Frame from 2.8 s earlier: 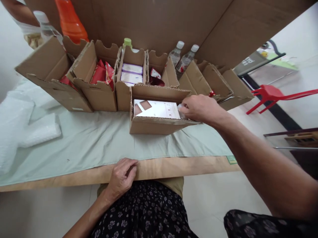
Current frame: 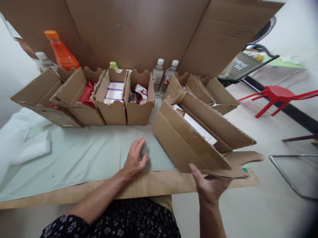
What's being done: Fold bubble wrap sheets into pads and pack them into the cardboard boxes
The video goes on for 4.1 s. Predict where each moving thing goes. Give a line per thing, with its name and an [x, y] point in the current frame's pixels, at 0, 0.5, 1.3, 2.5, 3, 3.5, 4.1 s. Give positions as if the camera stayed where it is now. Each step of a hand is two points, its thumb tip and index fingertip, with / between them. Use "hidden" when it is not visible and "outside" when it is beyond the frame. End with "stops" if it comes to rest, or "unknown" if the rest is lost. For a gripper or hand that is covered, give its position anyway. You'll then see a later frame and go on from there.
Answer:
cardboard box with white carton: [199, 138] [170, 109] [166, 100] stops
left hand: [145, 153]/[146, 140] [146, 157]/[148, 148] [146, 157]/[149, 149] [73, 174]/[69, 167] [70, 175]/[69, 167] [69, 176]/[69, 169] [70, 176]/[69, 170]
right hand: [184, 159]/[230, 153] [158, 133]/[187, 126] [159, 133]/[163, 123] [155, 136]/[156, 132] [155, 138]/[155, 134] [154, 140]/[155, 134] [155, 145]/[153, 139]

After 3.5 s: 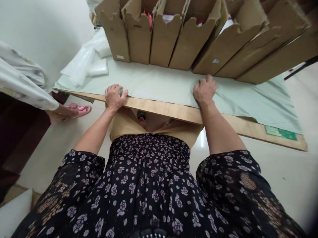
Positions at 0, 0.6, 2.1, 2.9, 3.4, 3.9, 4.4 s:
cardboard box with dark red pouch: [191, 34] [191, 34] [191, 34] [191, 34] [198, 32] [211, 60] [227, 75]
long bubble wrap sheet: [97, 68] [97, 68] [133, 69] [166, 81] [147, 74] [149, 63] [151, 66]
left hand: [125, 91]/[123, 89] [125, 91]/[124, 90] [129, 67]/[131, 68] [158, 75]/[157, 72] [144, 73]/[142, 70] [156, 75]/[158, 65] [185, 91]/[181, 73]
right hand: [197, 85]/[198, 82] [197, 88]/[194, 86] [199, 83]/[199, 81] [186, 64]/[184, 67] [208, 30]/[202, 35] [240, 69]/[232, 72] [255, 97]/[244, 92]

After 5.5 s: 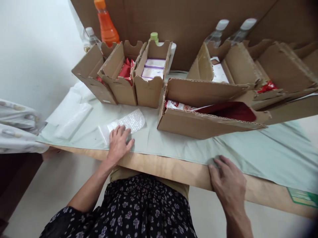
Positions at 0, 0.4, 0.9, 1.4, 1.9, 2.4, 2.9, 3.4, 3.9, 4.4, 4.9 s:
long bubble wrap sheet: [124, 125] [129, 138] [135, 143] [162, 151] [159, 150] [167, 158] [165, 161] [166, 158] [167, 159] [166, 161] [167, 162]
left hand: [130, 138]/[130, 130] [127, 143]/[131, 140] [107, 136]/[107, 134] [123, 144]/[123, 134] [121, 142]/[121, 135] [133, 160]/[130, 132] [131, 137]/[131, 137] [130, 137]/[124, 123] [135, 157]/[135, 140] [125, 167]/[133, 164] [131, 149]/[129, 150]
right hand: [210, 165]/[210, 159] [152, 143]/[155, 134] [159, 148]/[154, 144] [207, 174]/[208, 166] [207, 170]/[201, 169] [223, 151]/[219, 150] [206, 163]/[213, 149] [218, 159]/[234, 151] [197, 175]/[204, 161] [214, 194]/[204, 184] [213, 177]/[213, 180]

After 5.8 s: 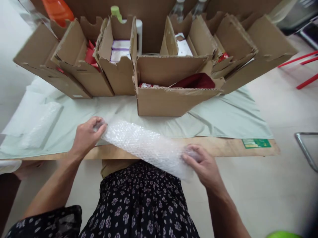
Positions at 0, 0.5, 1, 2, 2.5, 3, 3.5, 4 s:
long bubble wrap sheet: [145, 145] [127, 137] [123, 123] [126, 130] [127, 133] [127, 133] [144, 143] [220, 76]
left hand: [103, 125]/[102, 124] [125, 101]/[127, 95] [110, 142]/[115, 128] [119, 145]/[122, 141] [119, 147]/[121, 140] [116, 141]/[115, 133] [142, 148]/[145, 141] [148, 99]/[155, 96]
right hand: [182, 154]/[185, 152] [131, 168]/[135, 173] [135, 134]/[128, 132] [135, 140]/[133, 137] [132, 143]/[129, 139] [131, 137]/[129, 132] [146, 146]/[145, 142] [237, 86]/[233, 75]

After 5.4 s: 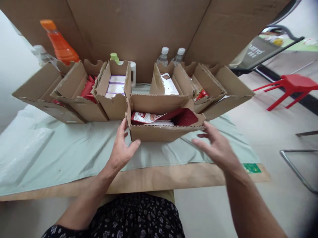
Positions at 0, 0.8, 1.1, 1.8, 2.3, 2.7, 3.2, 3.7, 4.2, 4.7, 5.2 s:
cardboard box with dark red pouch: [163, 120] [171, 140] [160, 150] [156, 133] [147, 110] [147, 101] [148, 91] [139, 88] stops
cardboard box with purple-white packs: [114, 93] [114, 93] [114, 93] [114, 93] [114, 93] [114, 93] [114, 93] [114, 93] [114, 93] [112, 108] [160, 152]
left hand: [138, 138]/[127, 116] [138, 161]/[127, 136] [130, 143]/[128, 124] [137, 154]/[136, 130] [130, 131]/[129, 119] [144, 142]/[144, 130] [148, 125]/[148, 115] [134, 148]/[139, 141] [135, 149]/[139, 143] [101, 147]/[98, 137] [124, 175]/[118, 152]
right hand: [193, 133]/[195, 120] [182, 159]/[189, 148] [171, 189]/[179, 173] [164, 158]/[163, 149] [155, 146]/[163, 127] [157, 140]/[160, 127] [159, 141]/[158, 130] [146, 133]/[141, 124] [132, 113]/[129, 101] [129, 131]/[127, 134] unknown

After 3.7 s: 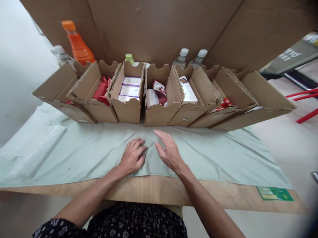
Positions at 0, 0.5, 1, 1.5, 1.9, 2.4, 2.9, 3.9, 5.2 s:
cardboard box with purple-white packs: [128, 95] [128, 95] [125, 114] [173, 168] [183, 134] [173, 127] stops
wide bubble wrap sheet: [39, 152] [39, 152] [39, 152] [39, 152] [39, 152] [40, 142] [68, 155] [143, 189] [144, 181]
left hand: [142, 154]/[147, 147] [143, 156]/[148, 149] [110, 153]/[107, 142] [131, 185]/[127, 160] [141, 149]/[141, 132] [43, 148]/[38, 142] unknown
right hand: [157, 141]/[152, 130] [144, 120]/[142, 107] [142, 140]/[138, 142] unknown

